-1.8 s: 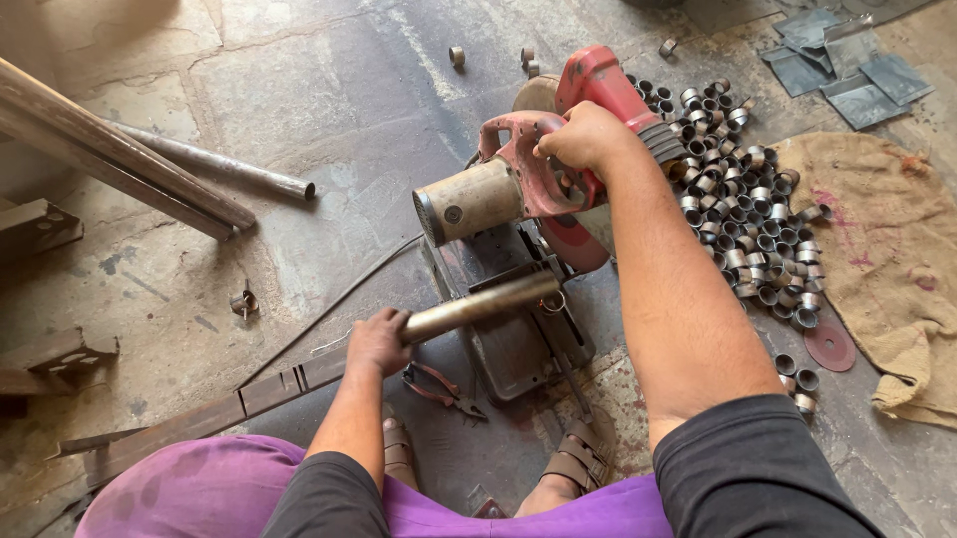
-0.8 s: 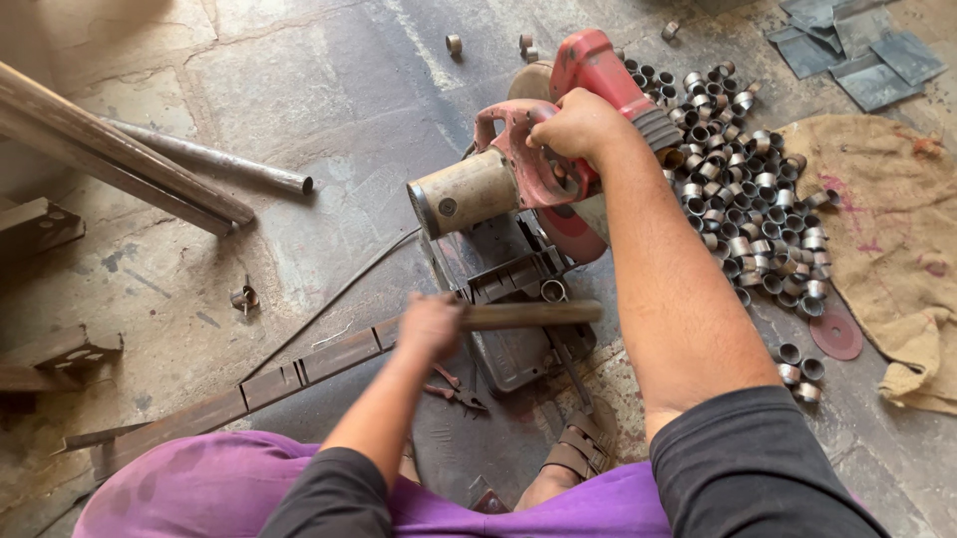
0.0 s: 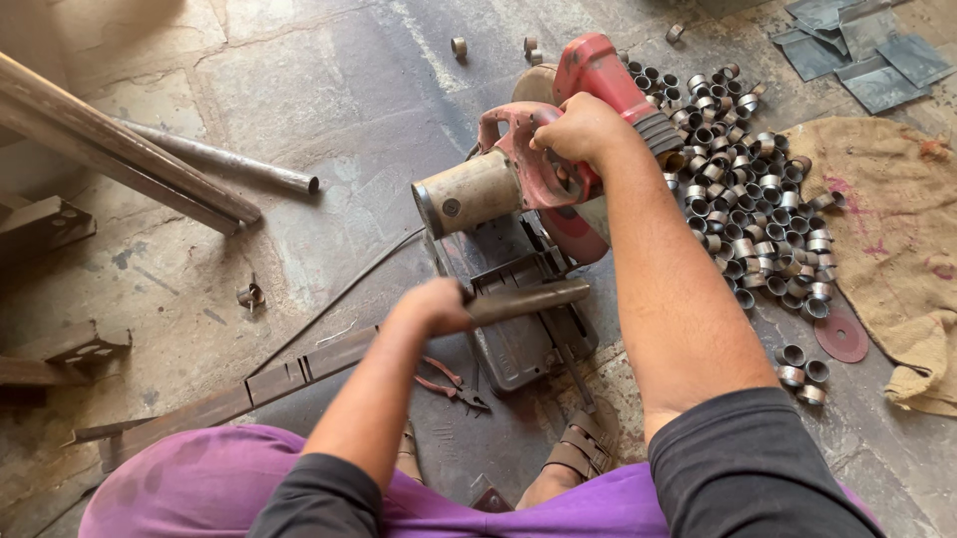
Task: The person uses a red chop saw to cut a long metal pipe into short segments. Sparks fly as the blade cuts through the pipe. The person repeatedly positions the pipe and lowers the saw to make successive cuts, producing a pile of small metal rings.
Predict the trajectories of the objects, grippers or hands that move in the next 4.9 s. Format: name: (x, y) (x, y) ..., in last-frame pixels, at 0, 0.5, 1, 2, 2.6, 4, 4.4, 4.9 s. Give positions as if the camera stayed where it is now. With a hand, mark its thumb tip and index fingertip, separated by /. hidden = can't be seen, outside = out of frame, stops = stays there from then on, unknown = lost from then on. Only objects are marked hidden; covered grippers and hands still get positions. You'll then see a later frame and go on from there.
red chop saw: (532, 179) (542, 183) (535, 183) (530, 184) (529, 185) (527, 203) stops
shiny metal pipe: (511, 305) (538, 319) (546, 302) (488, 287) (493, 284) (490, 287) stops
left hand: (465, 325)/(464, 305) (491, 338)/(499, 320) (490, 327)/(497, 293) (433, 326)/(425, 297) (440, 324)/(434, 295) (431, 329)/(432, 298) stops
right hand: (540, 146)/(554, 136) (551, 151)/(561, 141) (545, 154)/(554, 149) (547, 159)/(548, 156) (547, 155)/(550, 153) (550, 190)/(561, 180) (553, 193)/(565, 184) (554, 198)/(565, 190)

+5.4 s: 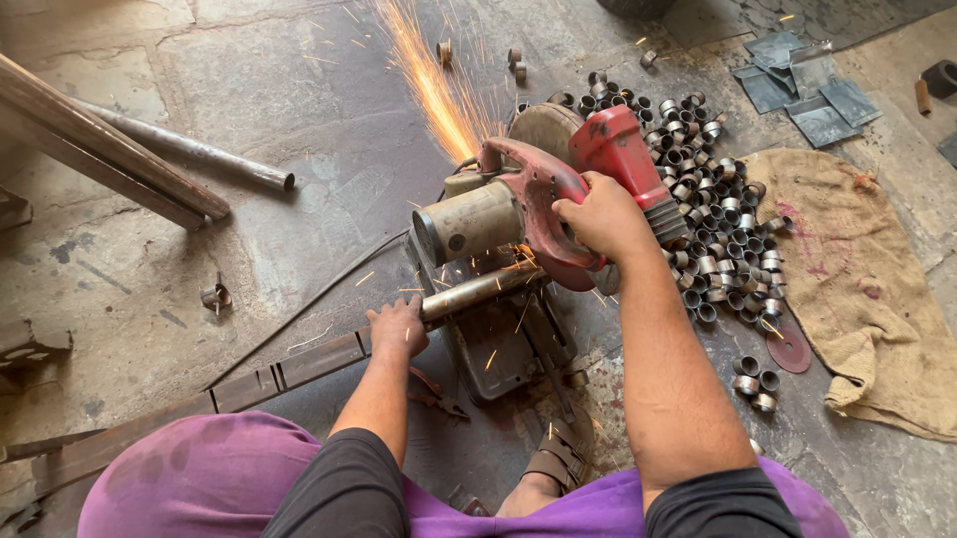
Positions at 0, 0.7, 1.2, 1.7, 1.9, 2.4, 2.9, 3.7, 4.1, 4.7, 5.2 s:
red chop saw: (531, 215) (532, 220) (530, 220) (528, 220) (528, 221) (529, 224) (532, 229) (534, 236) stops
left hand: (414, 332)/(416, 301) (414, 330)/(417, 300) (412, 329)/(415, 300) (411, 329)/(414, 298) (410, 327)/(415, 298) (411, 326)/(416, 295) (414, 327)/(418, 295) (427, 328)/(413, 297) (432, 333)/(410, 298) stops
right hand: (557, 209)/(566, 200) (559, 217)/(568, 205) (558, 222)/(570, 209) (558, 227)/(572, 211) (557, 229)/(572, 214) (559, 235)/(576, 218) (563, 245)/(578, 229) (566, 256)/(581, 238) (568, 259)/(583, 241) stops

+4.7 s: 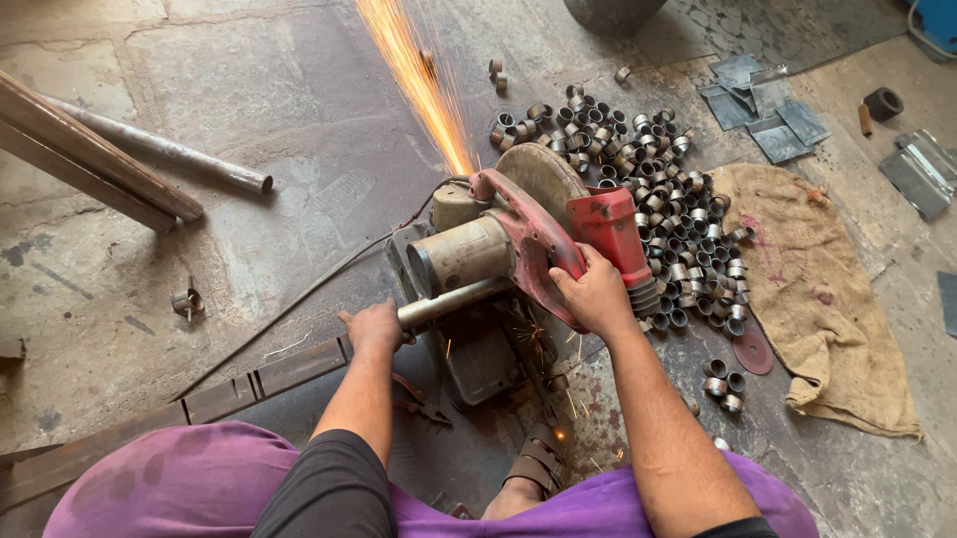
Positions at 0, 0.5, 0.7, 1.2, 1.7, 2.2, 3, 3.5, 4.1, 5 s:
red chop saw: (517, 248) (521, 248) (521, 247) (521, 230) (510, 190) (509, 191) (504, 201) stops
shiny metal pipe: (450, 302) (453, 301) (453, 300) (461, 295) (454, 284) stops
left hand: (413, 344)/(393, 312) (415, 345)/(394, 311) (415, 345)/(395, 313) (405, 334)/(398, 289) (389, 321)/(391, 289) (401, 318)/(395, 284) (386, 318)/(395, 285) stops
right hand: (554, 271)/(566, 251) (558, 272)/(569, 253) (559, 273)/(571, 255) (553, 238)/(557, 224) (523, 163)/(517, 147) (520, 165)/(514, 148) (522, 185)/(522, 187) (522, 199)/(521, 198) stops

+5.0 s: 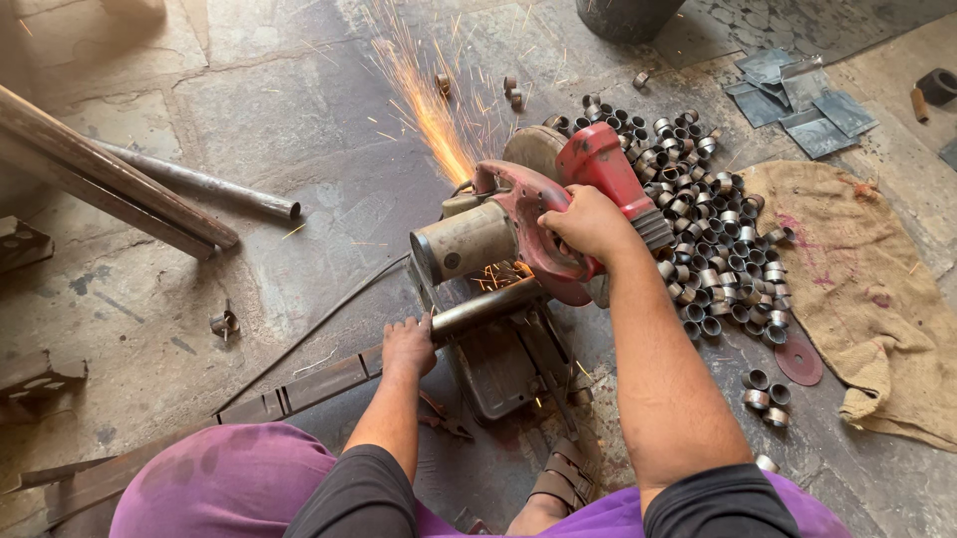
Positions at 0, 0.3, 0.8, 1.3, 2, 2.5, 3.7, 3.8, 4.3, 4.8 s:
red chop saw: (526, 232) (527, 232) (526, 233) (526, 239) (526, 244) (526, 249) (531, 262) stops
left hand: (421, 344)/(425, 314) (423, 344)/(425, 315) (424, 345)/(426, 313) (424, 344)/(427, 314) (425, 347)/(428, 318) (423, 346)/(429, 319) (425, 351)/(431, 320) (424, 351)/(431, 320) (432, 349)/(429, 324) (433, 361)/(421, 303)
right hand: (544, 222)/(548, 219) (547, 225)/(551, 222) (546, 227)/(552, 222) (548, 235)/(557, 226) (550, 249)/(556, 233) (553, 257)/(560, 238) (559, 280)/(570, 261) (560, 282)/(571, 263) (561, 284)/(574, 265) (565, 290)/(577, 272)

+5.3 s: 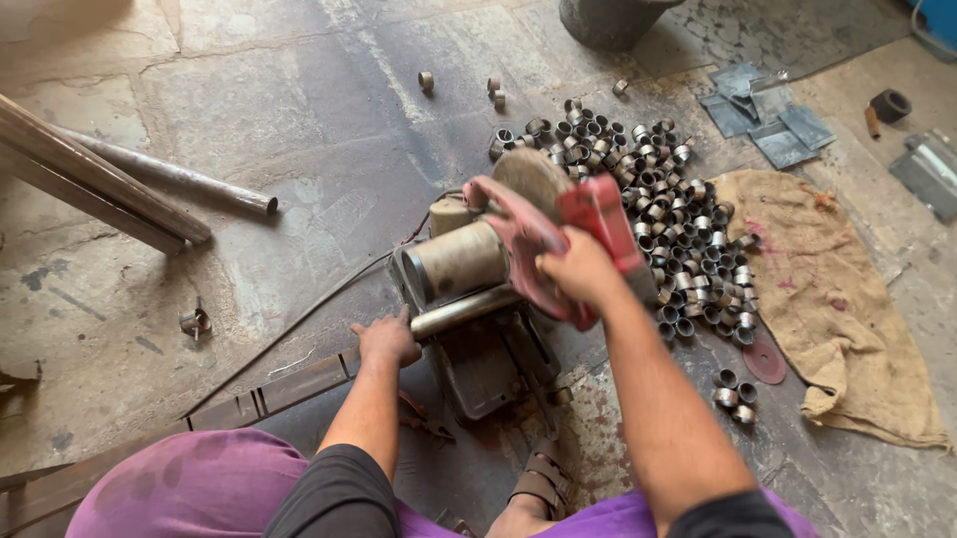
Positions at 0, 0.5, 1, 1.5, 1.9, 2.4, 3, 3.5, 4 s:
red chop saw: (516, 251) (504, 212) (502, 216) (498, 217) (500, 220) (500, 222) (502, 224) (502, 230) (495, 235)
left hand: (407, 349)/(405, 305) (411, 340)/(402, 313) (417, 335)/(414, 305) (416, 329)/(417, 299) (418, 329)/(418, 298) (422, 330)/(418, 299) (412, 325)/(414, 304) (418, 322)/(423, 300) (423, 332)/(424, 303)
right hand: (540, 262)/(544, 250) (515, 188)/(523, 182) (512, 195)/(521, 192) (516, 204)/(520, 204) (517, 207)/(521, 207) (516, 210)/(523, 208) (513, 213)/(523, 203) (512, 221)/(522, 211) (518, 228)/(532, 211)

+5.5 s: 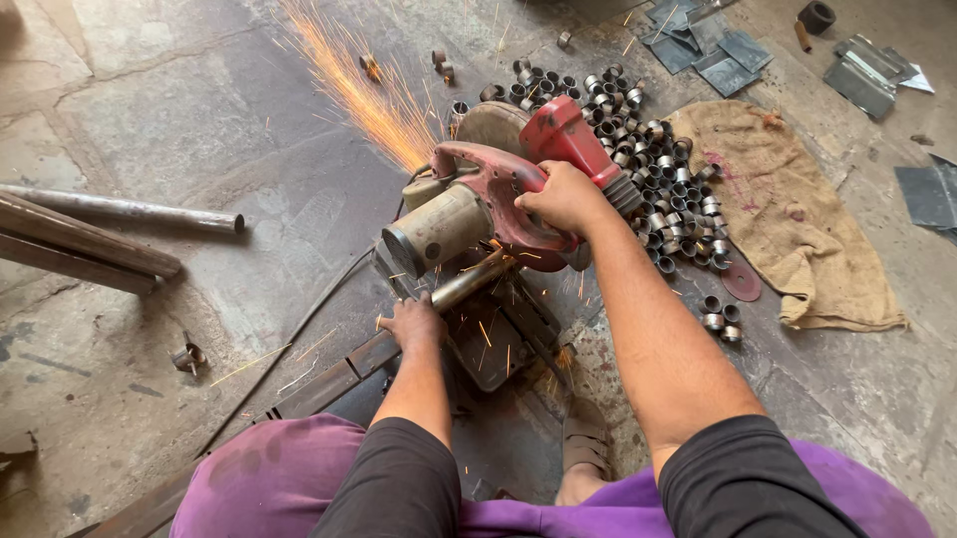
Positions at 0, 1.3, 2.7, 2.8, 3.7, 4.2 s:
left hand: (430, 323)/(427, 295) (419, 311)/(415, 307) (428, 324)/(425, 316) (425, 318)/(425, 312) (423, 318)/(425, 304) (421, 321)/(419, 299)
right hand: (518, 206)/(524, 187) (514, 224)/(521, 203) (527, 241)/(534, 215) (528, 241)/(535, 216) (532, 247)/(538, 223) (531, 250)/(538, 225)

